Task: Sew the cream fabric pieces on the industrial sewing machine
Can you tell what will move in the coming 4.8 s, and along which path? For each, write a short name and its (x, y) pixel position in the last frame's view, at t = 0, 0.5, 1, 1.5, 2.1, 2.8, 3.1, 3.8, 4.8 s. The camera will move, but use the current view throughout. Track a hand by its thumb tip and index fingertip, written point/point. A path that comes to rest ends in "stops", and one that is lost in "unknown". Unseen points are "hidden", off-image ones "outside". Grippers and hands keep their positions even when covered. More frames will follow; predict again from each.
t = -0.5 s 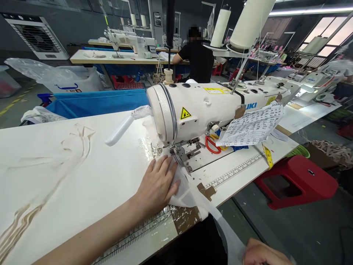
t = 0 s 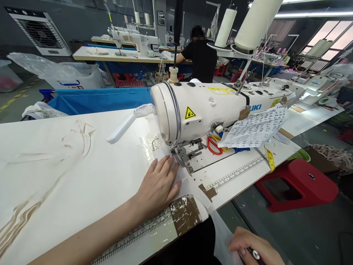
sheer cream fabric piece: (201, 197) (198, 196) (192, 194) (188, 193) (186, 194) (192, 199) (197, 201) (194, 197) (176, 171)
wooden-handled awl: hidden (237, 236) (222, 224) (220, 223) (218, 221) (218, 237) (245, 238) (200, 187) (183, 168)
left hand: (180, 180)/(179, 164) (180, 180)/(179, 164) (172, 172)/(176, 160) (173, 171)/(175, 158) (175, 176)/(179, 164) (175, 175)/(178, 161) (168, 165)/(175, 158) (174, 160)/(176, 161) (173, 158)/(172, 157)

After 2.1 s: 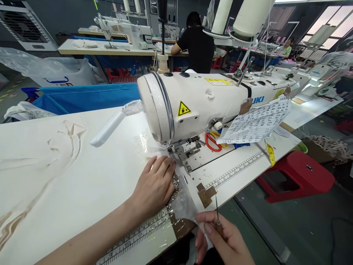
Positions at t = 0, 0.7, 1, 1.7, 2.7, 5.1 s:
sheer cream fabric piece: (185, 196) (191, 201) (196, 205) (192, 200) (173, 171) (195, 212)
wooden-handled awl: (218, 224) (219, 241) (250, 253) (199, 190) (180, 167) (219, 224)
left hand: (172, 177)/(176, 163) (172, 176)/(175, 161) (165, 166)/(172, 157) (171, 160)/(173, 161) (170, 158)/(169, 157) (165, 166)/(174, 159)
right hand: (206, 219)/(195, 221) (207, 233)/(193, 233) (230, 259)/(202, 257) (206, 204)/(192, 188) (184, 178)/(180, 170) (212, 225)/(202, 220)

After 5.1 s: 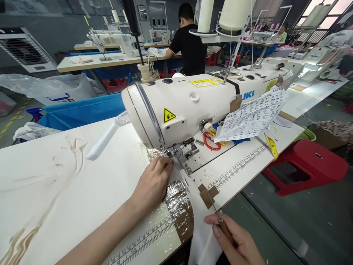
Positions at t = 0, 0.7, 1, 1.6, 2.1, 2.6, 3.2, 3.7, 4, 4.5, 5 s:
sheer cream fabric piece: (197, 213) (192, 208) (189, 206) (182, 202) (175, 200) (165, 196) (171, 187) (170, 185) (171, 185) (170, 184) (181, 201)
wooden-handled awl: (222, 224) (205, 208) (200, 201) (190, 190) (183, 191) (179, 220) (182, 172) (179, 171) (179, 171) (179, 169) (202, 211)
left hand: (164, 171)/(173, 162) (163, 170)/(172, 163) (163, 169)/(173, 164) (166, 172)/(173, 165) (163, 171)/(171, 161) (168, 159)/(167, 162) (167, 160)/(167, 161) (169, 160)/(168, 160) (167, 161)/(167, 160) (162, 162)/(165, 163) (167, 171)/(176, 165)
right hand: (214, 226)/(206, 222) (205, 207)/(193, 200) (202, 202)/(190, 195) (193, 191)/(182, 186) (181, 194)/(169, 191) (182, 219)/(169, 209) (185, 180)/(181, 173) (183, 178)/(180, 171) (183, 178)/(180, 171) (183, 178)/(181, 171) (208, 214)/(198, 211)

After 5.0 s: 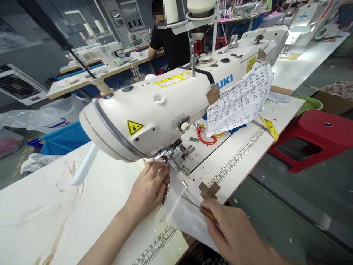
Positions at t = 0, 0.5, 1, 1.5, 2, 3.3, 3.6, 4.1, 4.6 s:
sheer cream fabric piece: (181, 205) (184, 207) (185, 202) (186, 200) (178, 192) (179, 187) (177, 184) (176, 184) (147, 162)
wooden-handled awl: (204, 211) (204, 214) (199, 205) (193, 196) (185, 192) (203, 189) (203, 188) (206, 188) (193, 204)
left hand: (163, 177)/(171, 169) (169, 183)/(171, 169) (170, 182)/(170, 168) (173, 188)/(173, 169) (172, 188)/(172, 171) (176, 188)/(173, 171) (175, 189)/(174, 172) (176, 189)/(174, 172) (170, 181)/(169, 167)
right hand: (210, 213)/(200, 212) (217, 217)/(199, 208) (211, 206)/(198, 209) (203, 199)/(192, 198) (197, 196)/(186, 194) (201, 190)/(201, 199) (201, 190)/(203, 199) (202, 190)/(196, 185) (187, 203)/(178, 200)

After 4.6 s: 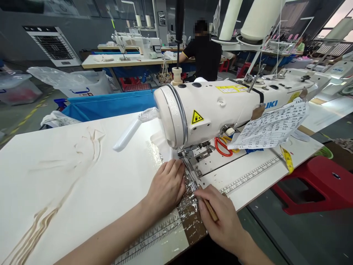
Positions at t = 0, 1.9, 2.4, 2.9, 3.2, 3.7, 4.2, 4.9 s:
sheer cream fabric piece: (168, 152) (162, 148) (159, 153) (155, 159) (151, 168) stops
wooden-handled awl: (207, 205) (204, 200) (200, 203) (183, 180) (173, 167) (173, 166) (173, 166) (164, 182)

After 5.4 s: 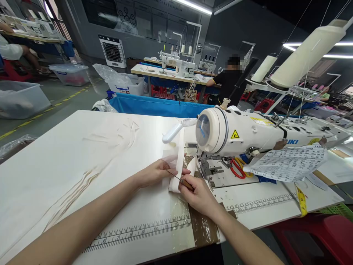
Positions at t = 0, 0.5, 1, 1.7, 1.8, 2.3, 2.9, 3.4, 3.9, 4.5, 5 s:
sheer cream fabric piece: (176, 169) (181, 172) (181, 173) (173, 148) (172, 145) (183, 147) stops
wooden-handled awl: (184, 183) (231, 175) (223, 179) stops
paper sheet with handwritten chart: (287, 163) (287, 163) (287, 163) (334, 183) (332, 182) (309, 113) (274, 120) (297, 123) (304, 123) stops
left hand: (182, 171)/(177, 177) (182, 173)/(187, 175) (183, 173)/(185, 173) unknown
right hand: (180, 185)/(182, 191) (235, 184)/(230, 174) (245, 176)/(244, 171) (320, 199)/(326, 200) (319, 194)/(322, 196) (340, 144)/(343, 125) (299, 157)/(293, 169) unknown

